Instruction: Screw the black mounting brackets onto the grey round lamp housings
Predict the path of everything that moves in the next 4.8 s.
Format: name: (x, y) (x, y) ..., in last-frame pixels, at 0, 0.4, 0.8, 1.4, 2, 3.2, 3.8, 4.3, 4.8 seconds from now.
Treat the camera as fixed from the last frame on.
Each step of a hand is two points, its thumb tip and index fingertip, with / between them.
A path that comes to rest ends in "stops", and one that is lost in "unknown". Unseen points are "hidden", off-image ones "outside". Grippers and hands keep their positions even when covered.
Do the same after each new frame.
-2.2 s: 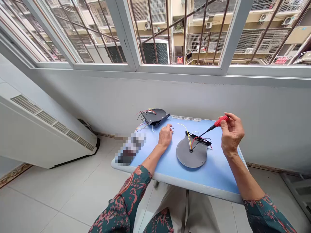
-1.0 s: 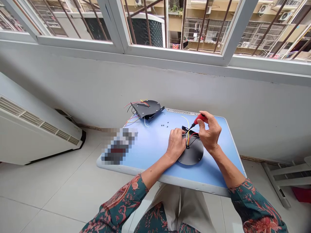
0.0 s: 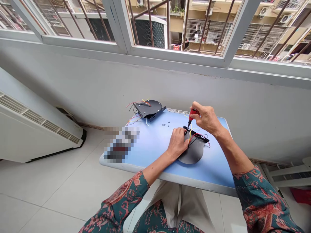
red-handled screwdriver: (190, 119) (192, 122) (199, 123) (200, 124) (199, 125) (199, 124) (199, 125) (197, 123) (200, 124)
grey round lamp housing with bracket and wires: (191, 147) (189, 148) (188, 151) stops
left hand: (186, 138)/(187, 133) (192, 138)/(190, 131) (193, 136)/(195, 137) (193, 136)/(191, 139) (194, 137)/(190, 139) (194, 136)/(194, 138) (192, 137)/(191, 139) (194, 136)/(192, 139) (191, 139)/(194, 139)
right hand: (194, 116)/(191, 113) (197, 119)/(194, 116) (201, 120)/(199, 118) (191, 116)/(199, 118) (197, 120)/(200, 115) (202, 120)/(197, 115) (202, 119)/(199, 114) (200, 119)/(196, 112) (202, 122)/(200, 111)

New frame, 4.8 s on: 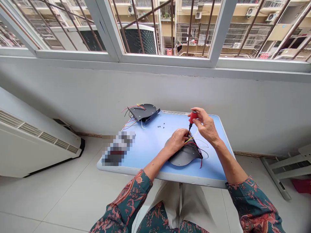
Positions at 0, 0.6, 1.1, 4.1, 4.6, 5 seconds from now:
red-handled screwdriver: (191, 122) (204, 119) (207, 122) (212, 143) (236, 179) (248, 150)
grey round lamp housing with bracket and wires: (183, 150) (184, 150) (205, 121) stops
grey round lamp housing with bracket and wires: (143, 111) (143, 111) (143, 111) (145, 97) (198, 148) (189, 144)
left hand: (186, 138)/(189, 138) (183, 132)/(186, 129) (162, 125)/(164, 122) (133, 105)/(136, 107) (181, 150)/(184, 155) (173, 142)/(177, 144)
right hand: (193, 120)/(191, 111) (209, 114)/(214, 107) (213, 117)/(217, 112) (190, 130)/(192, 129) (212, 155)/(215, 154) (264, 118)/(247, 129)

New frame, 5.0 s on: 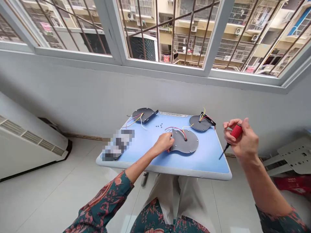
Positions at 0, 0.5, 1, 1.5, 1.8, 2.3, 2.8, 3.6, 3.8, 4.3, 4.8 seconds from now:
red-handled screwdriver: (231, 140) (206, 129) (204, 131) (202, 130) (196, 128) (197, 126) (202, 127) stops
left hand: (170, 140)/(174, 141) (185, 140)/(193, 133) (190, 144)/(199, 138) (197, 141)/(199, 141) (199, 141)/(198, 141) (197, 139)/(196, 142) (197, 139)/(196, 142) (198, 140)/(195, 142) (197, 139)/(196, 142) (197, 139)/(196, 141) (195, 142)/(197, 141)
right hand: (241, 116)/(231, 125) (211, 116)/(208, 125) (210, 118)/(207, 128) (203, 119)/(203, 128) (194, 119)/(197, 127) (197, 120)/(199, 120) (200, 122)/(199, 120) (202, 124)/(197, 119) (201, 124)/(197, 120) (201, 124)/(200, 116) (205, 124)/(198, 117)

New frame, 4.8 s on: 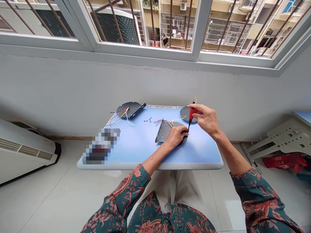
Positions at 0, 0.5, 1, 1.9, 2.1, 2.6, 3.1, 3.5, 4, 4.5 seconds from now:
red-handled screwdriver: (190, 118) (192, 119) (209, 111) (189, 112) (189, 112) (185, 111) (181, 107) (184, 108) stops
left hand: (186, 134)/(189, 133) (187, 134)/(187, 133) (173, 121)/(174, 122) (173, 115)/(177, 112) (176, 118)/(180, 115) (179, 120)/(183, 120) (181, 118)/(182, 122) (179, 120)/(182, 120) stops
right hand: (194, 115)/(187, 107) (193, 117)/(189, 111) (214, 107)/(220, 100) (191, 109)/(191, 104) (191, 109)/(190, 104) (188, 109)/(183, 103) (181, 105)/(177, 98) (183, 105)/(185, 97) (185, 104)/(188, 98) (183, 107)/(185, 100)

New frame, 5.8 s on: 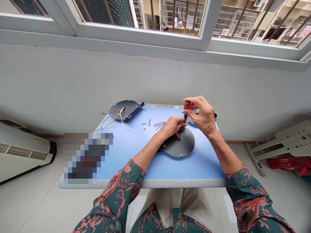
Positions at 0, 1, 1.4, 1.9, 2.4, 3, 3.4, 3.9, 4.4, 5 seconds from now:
red-handled screwdriver: (186, 112) (185, 112) (186, 112) (190, 111) (201, 106) (204, 108) (198, 112) (204, 116) (199, 122) (198, 121)
grey round lamp housing with bracket and wires: (177, 142) (177, 142) (178, 141) (177, 141) (178, 141) (178, 140) (178, 140) (178, 142) (178, 148) (177, 147)
left hand: (186, 124)/(181, 128) (186, 124)/(181, 126) (187, 124)/(184, 127) (183, 126)/(184, 128) (184, 126)/(184, 129) (158, 115)/(159, 116) (143, 126)/(145, 126) (161, 140)/(164, 139) (170, 130)/(179, 132) (179, 134)/(185, 133)
right hand: (183, 110)/(183, 103) (187, 108)/(182, 99) (187, 108)/(183, 100) (187, 107)/(187, 98) (206, 102)/(207, 91) (207, 103)/(212, 94) (199, 107)/(204, 97) (209, 109)/(213, 100) (201, 117)/(204, 105) (200, 116)/(201, 107)

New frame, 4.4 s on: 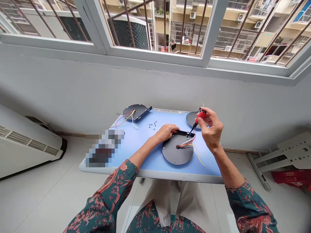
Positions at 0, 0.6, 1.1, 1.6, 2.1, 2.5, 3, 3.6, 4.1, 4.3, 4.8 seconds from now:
red-handled screwdriver: (197, 122) (196, 122) (195, 123) (194, 122) (189, 121) stops
left hand: (173, 131)/(180, 133) (180, 135)/(186, 134) (181, 135)/(186, 136) (182, 135)/(187, 136) (187, 136)/(189, 137) (188, 134)/(189, 135) (189, 134)/(189, 137) stops
right hand: (198, 118)/(200, 109) (198, 119)/(199, 111) (198, 119)/(199, 111) (196, 119)/(195, 112) (189, 119)/(188, 112) (188, 117)/(187, 110) (191, 118)/(185, 111) (188, 119)/(186, 113) (192, 120)/(186, 113) (194, 118)/(187, 111) (190, 117)/(188, 109)

